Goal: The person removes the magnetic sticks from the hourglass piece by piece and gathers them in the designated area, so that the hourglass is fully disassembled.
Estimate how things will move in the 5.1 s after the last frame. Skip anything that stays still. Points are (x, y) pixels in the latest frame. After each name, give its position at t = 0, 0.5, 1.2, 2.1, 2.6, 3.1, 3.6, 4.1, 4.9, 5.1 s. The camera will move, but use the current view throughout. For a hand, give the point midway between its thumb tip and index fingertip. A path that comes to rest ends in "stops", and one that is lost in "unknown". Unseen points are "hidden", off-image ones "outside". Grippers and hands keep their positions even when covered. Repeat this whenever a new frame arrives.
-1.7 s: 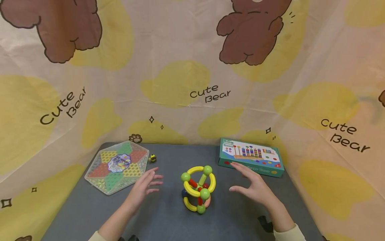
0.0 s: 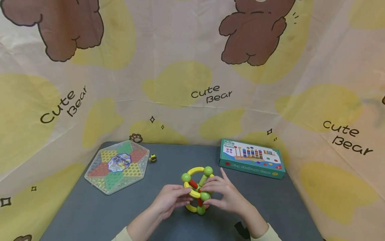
curved yellow magnetic stick: (191, 191) (190, 192) (188, 192) (187, 192) (188, 191) (188, 191) (185, 194) (164, 186) (143, 193) (140, 194)
left hand: (190, 190) (190, 190) (187, 189) (187, 189) (187, 189) (187, 190) (185, 189) (162, 184) (140, 192) (137, 194)
right hand: (201, 198) (200, 199) (200, 200) (199, 171) (185, 175) (183, 179) (183, 177) stops

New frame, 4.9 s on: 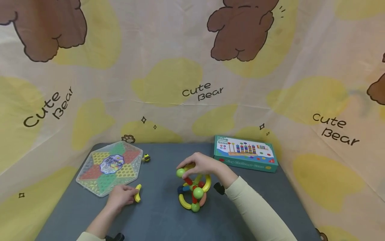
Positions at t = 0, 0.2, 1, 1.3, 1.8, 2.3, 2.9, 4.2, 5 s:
curved yellow magnetic stick: (137, 193) (134, 194) (132, 201) (131, 198) (130, 191) stops
green magnetic ball: (180, 173) (180, 173) (181, 173) (181, 173) (181, 173) (182, 174) (181, 174) (169, 167) (166, 166)
left hand: (134, 193) (130, 195) (131, 183) (156, 174) (183, 174) (183, 177) (183, 176) (171, 166) (166, 166)
right hand: (178, 175) (178, 175) (178, 175) (181, 171) (193, 162) (197, 168) stops

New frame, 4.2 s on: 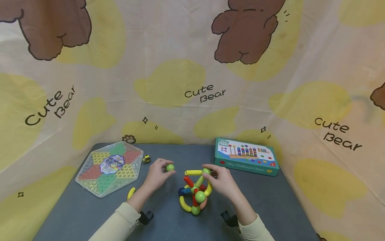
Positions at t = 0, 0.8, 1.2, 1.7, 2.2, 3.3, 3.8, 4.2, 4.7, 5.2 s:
curved yellow magnetic stick: (193, 173) (193, 173) (193, 173) (193, 173) (192, 172) (191, 169) (181, 157) (174, 157) (165, 166) (161, 183)
left hand: (172, 167) (166, 167) (165, 165) (177, 157) (191, 172) (191, 171) (182, 160) (174, 159) (165, 166) (162, 182)

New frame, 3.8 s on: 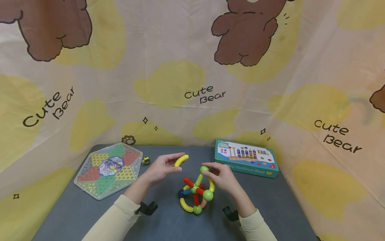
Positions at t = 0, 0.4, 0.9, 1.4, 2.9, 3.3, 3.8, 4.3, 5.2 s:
curved yellow magnetic stick: (181, 159) (173, 159) (164, 167) (161, 184) (143, 191) (138, 196) (135, 197) stops
left hand: (182, 162) (174, 161) (164, 168) (161, 184) (145, 193) (140, 198) (137, 200) (158, 190) (193, 192)

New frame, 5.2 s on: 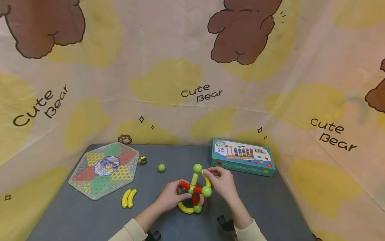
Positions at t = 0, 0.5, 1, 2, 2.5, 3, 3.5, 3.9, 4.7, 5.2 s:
magnetic stick-and-ball hourglass: (194, 190) (195, 190) (197, 191) (201, 194) stops
green magnetic ball: (197, 169) (197, 169) (197, 169) (197, 169) (194, 175) (194, 176) (193, 177) (193, 177) (185, 168) (175, 162)
left hand: (190, 191) (191, 192) (193, 193) (189, 181) (195, 180) (194, 180) (196, 180) (196, 180) (187, 170) (175, 162)
right hand: (202, 171) (203, 173) (205, 175) (207, 178) stops

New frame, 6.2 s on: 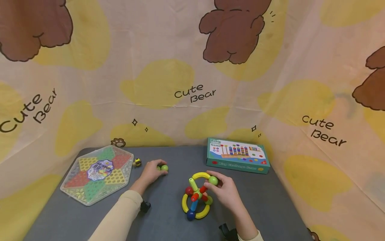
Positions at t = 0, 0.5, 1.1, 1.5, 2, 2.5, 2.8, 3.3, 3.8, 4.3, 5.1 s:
curved yellow magnetic stick: (201, 175) (201, 175) (201, 175) (201, 175) (196, 175) (195, 175) (194, 175) (196, 173) (194, 173) (186, 172) (170, 180)
left hand: (164, 168) (168, 159) (189, 172) (189, 176) (188, 181) (189, 184) (189, 182) (193, 172) (192, 174) (183, 171) (171, 179)
right hand: (203, 178) (203, 178) (203, 178) (204, 176) (201, 173) (200, 171) stops

